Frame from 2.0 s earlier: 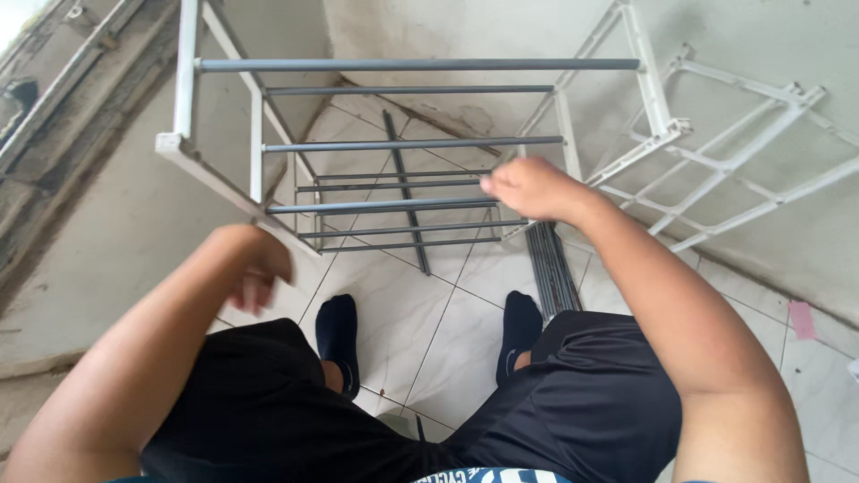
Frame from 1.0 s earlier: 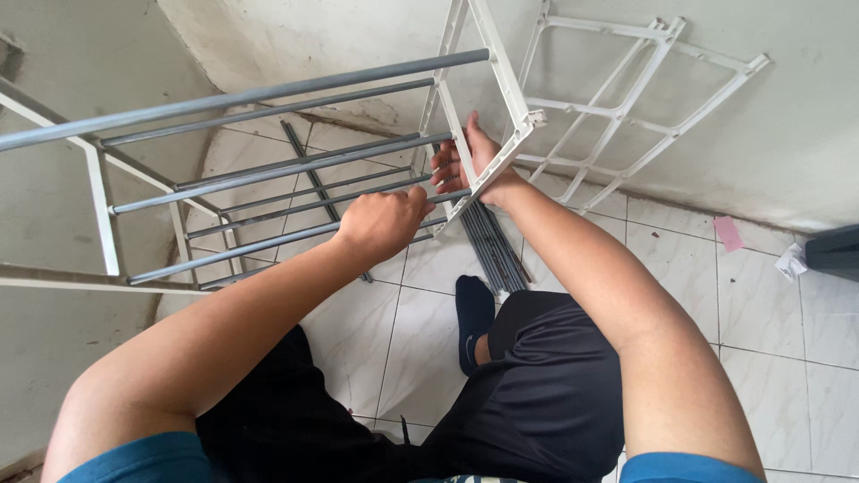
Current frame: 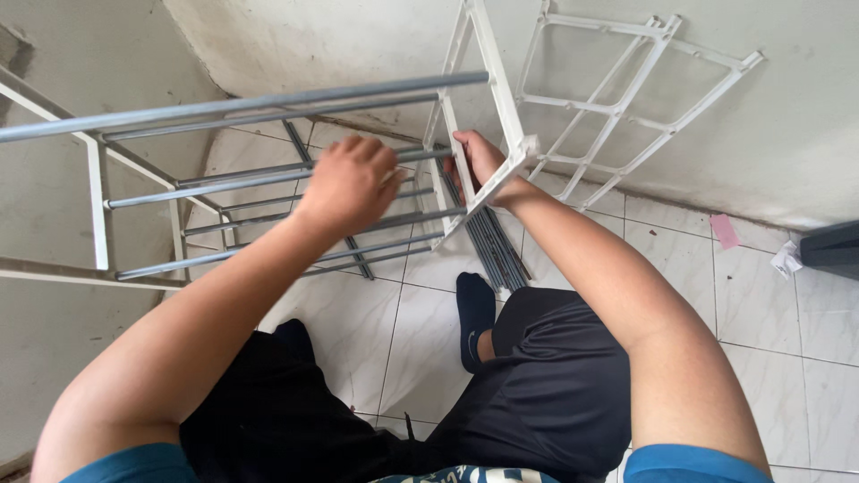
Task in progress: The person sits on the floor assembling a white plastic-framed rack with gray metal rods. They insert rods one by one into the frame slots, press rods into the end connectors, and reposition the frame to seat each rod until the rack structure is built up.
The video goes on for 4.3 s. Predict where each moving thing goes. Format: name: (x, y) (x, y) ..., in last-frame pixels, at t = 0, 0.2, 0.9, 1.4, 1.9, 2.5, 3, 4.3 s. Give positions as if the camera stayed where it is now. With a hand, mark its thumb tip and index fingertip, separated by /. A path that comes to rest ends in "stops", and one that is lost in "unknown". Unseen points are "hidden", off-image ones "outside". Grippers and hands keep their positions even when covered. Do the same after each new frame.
white-framed rack with gray rods: (285, 178) (286, 188) (284, 193) (280, 199) (291, 203) (286, 215) (287, 212) (295, 189)
left hand: (404, 174)/(385, 166) (374, 178)/(350, 178) (378, 192)/(347, 205) (376, 197)/(348, 214) (364, 172)/(342, 173) (352, 155)/(326, 162) (351, 149)/(326, 166) (150, 152)/(85, 125)
right hand: (451, 120)/(441, 167) (451, 131)/(446, 195) (450, 128)/(449, 152) (443, 141)/(445, 163) (435, 139)/(433, 139) (438, 163)/(437, 143) (435, 159)/(436, 144) (284, 224)/(289, 215)

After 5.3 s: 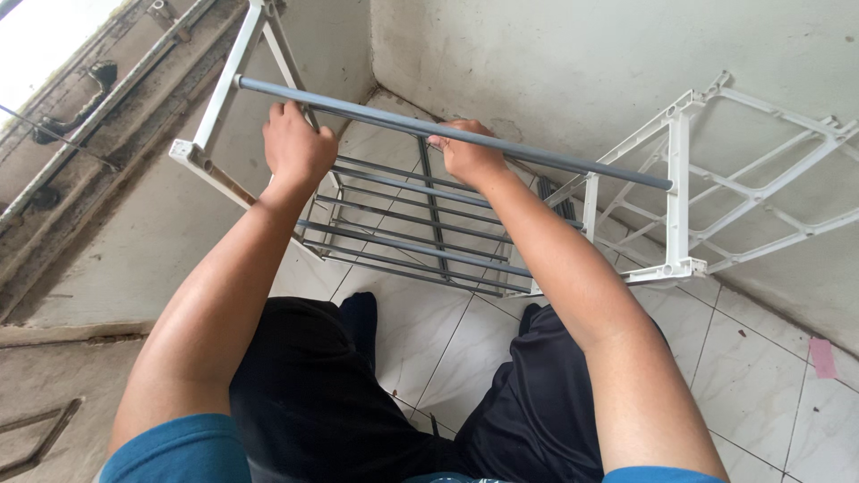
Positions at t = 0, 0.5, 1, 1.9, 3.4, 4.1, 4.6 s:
white-framed rack with gray rods: (427, 188) (427, 181) (441, 176) (482, 135) (449, 126) (447, 126) (450, 119)
gray metal rod: (431, 201) (431, 201) (431, 201) (431, 201) (428, 188) (417, 239) (508, 254)
left hand: (321, 126)/(296, 98) (339, 129)/(294, 102) (378, 126)/(314, 70) (429, 187)/(427, 132) (376, 161)/(392, 105) (378, 151)/(396, 100) (454, 208)/(458, 159)
right hand: (428, 137)/(434, 141) (407, 166)/(419, 138) (418, 238)/(425, 166) (470, 195)/(468, 117) (428, 251)/(439, 246) (462, 290)/(461, 289) (608, 254)/(608, 251)

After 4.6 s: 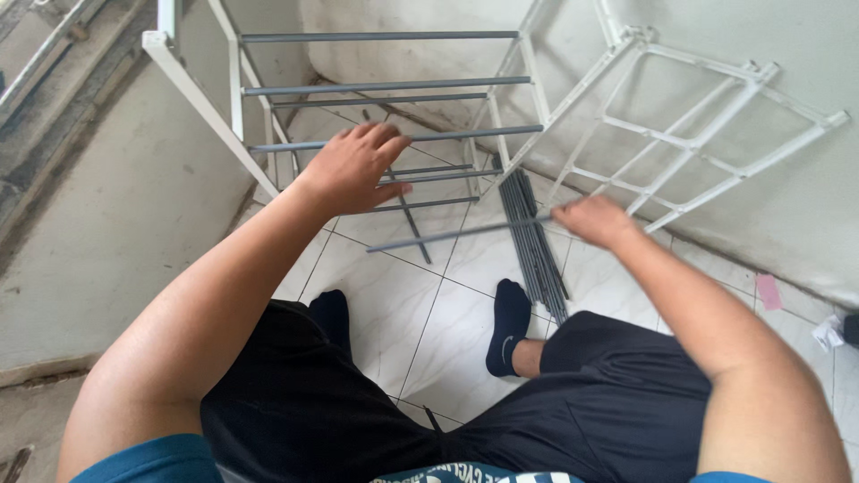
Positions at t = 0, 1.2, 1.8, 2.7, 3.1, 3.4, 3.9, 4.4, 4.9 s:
white-framed rack with gray rods: (389, 97) (390, 84) (390, 84) (383, 92) (397, 113) (437, 132) (436, 139) (439, 147) (443, 152)
gray metal rod: (470, 232) (495, 58) (494, 48) (435, 146) (459, 134) (503, 122) (482, 121) (473, 137) (473, 145)
left hand: (407, 188)/(404, 138) (354, 101)/(329, 118) (190, 64)/(109, 17) (162, 28)/(182, 61) (180, 40)/(194, 79) (235, 69)/(239, 106) (264, 131)/(205, 47) (245, 149)/(249, 113) (253, 164)/(253, 123)
right hand: (564, 218)/(564, 216) (397, 97)/(431, 79) (390, 89)/(425, 81) (370, 184)/(409, 168) (379, 152)/(424, 151) (419, 109)/(461, 126) (425, 121)/(422, 99) (429, 140)/(413, 125) (427, 148)/(409, 132)

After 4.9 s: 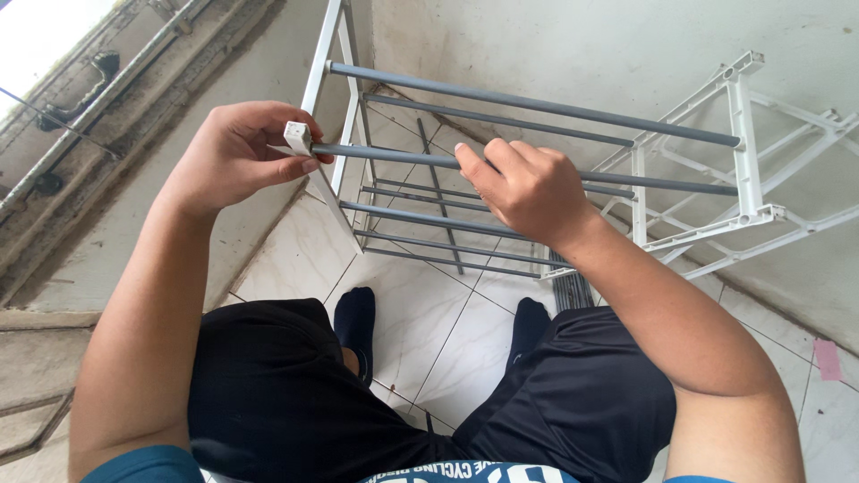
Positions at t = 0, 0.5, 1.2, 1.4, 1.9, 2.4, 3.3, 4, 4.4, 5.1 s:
left hand: (310, 164)/(316, 126) (312, 164)/(318, 127) (311, 162)/(318, 127) (311, 164)/(317, 128) (314, 156)/(319, 128) (315, 151)/(321, 133) (316, 152)/(322, 137) (322, 158)/(325, 149) (329, 165)/(330, 154) (310, 91)/(293, 29)
right hand: (476, 167)/(461, 150) (461, 169)/(470, 158) (458, 169)/(471, 156) (461, 171)/(472, 155) (454, 171)/(470, 159) (454, 165)/(468, 157) (452, 168)/(470, 162) (456, 167)/(468, 156) (462, 171)/(475, 173) (511, 161)/(526, 127)

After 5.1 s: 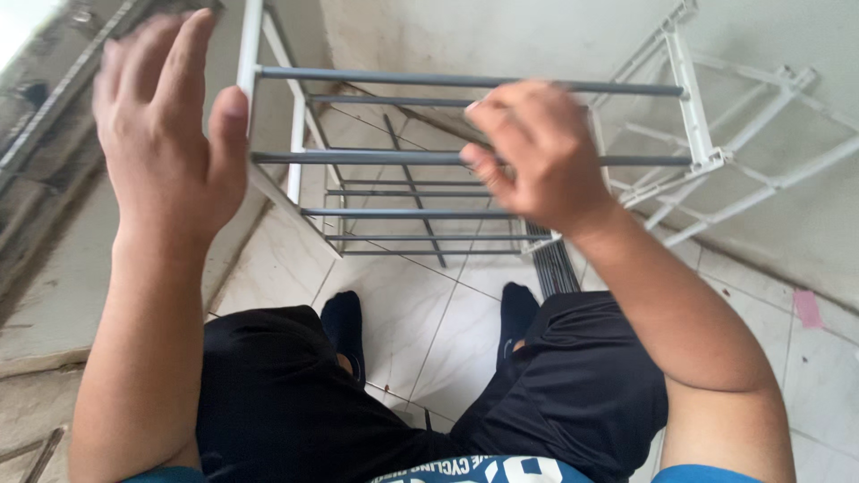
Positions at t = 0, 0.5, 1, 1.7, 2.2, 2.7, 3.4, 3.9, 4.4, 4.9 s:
gray metal rod: (472, 160) (472, 160) (452, 175) (445, 179) (450, 183) (449, 184) (447, 185) (450, 184) stops
left hand: (242, 98)/(214, 34) (542, 174)/(572, 147) (611, 194)/(659, 162) (595, 195)/(637, 164) (599, 202)/(638, 175) (592, 204)/(635, 178) (586, 204)/(633, 176) (589, 204)/(633, 177) (593, 209)/(641, 179) (586, 202)/(640, 173)
right hand: (464, 149)/(475, 112) (763, 100)/(709, 102) (685, 152)/(664, 121) (693, 158)/(668, 123) stops

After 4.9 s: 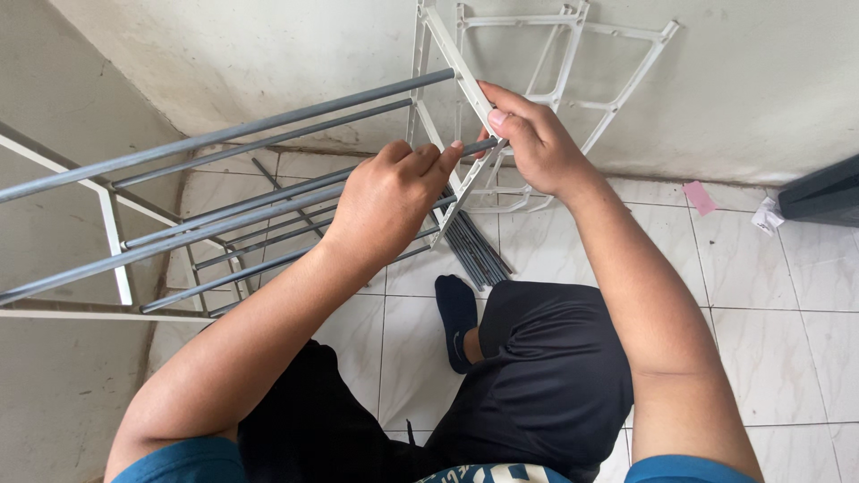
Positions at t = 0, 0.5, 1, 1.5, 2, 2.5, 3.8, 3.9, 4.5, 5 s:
white-framed rack with gray rods: (274, 195) (272, 195) (274, 194) (273, 194) (268, 195) (272, 194) (250, 186) (245, 186) (218, 146) (221, 131)
gray metal rod: (255, 219) (253, 217) (251, 219) (251, 223) (240, 227) (260, 219) (264, 203) (262, 204) (233, 150) (232, 122)
left hand: (423, 185)/(455, 143) (420, 179)/(455, 139) (425, 186)/(454, 141) (409, 175)/(369, 194) (417, 183)/(371, 196) (326, 155)/(291, 153) outside outside outside outside
right hand: (497, 116)/(471, 83) (495, 115)/(471, 84) (521, 71)/(475, 85) (489, 44)/(459, 94) (489, 45)/(470, 102) (488, 49)/(466, 96) (513, 34)/(456, 5) (513, 33)/outside outside outside

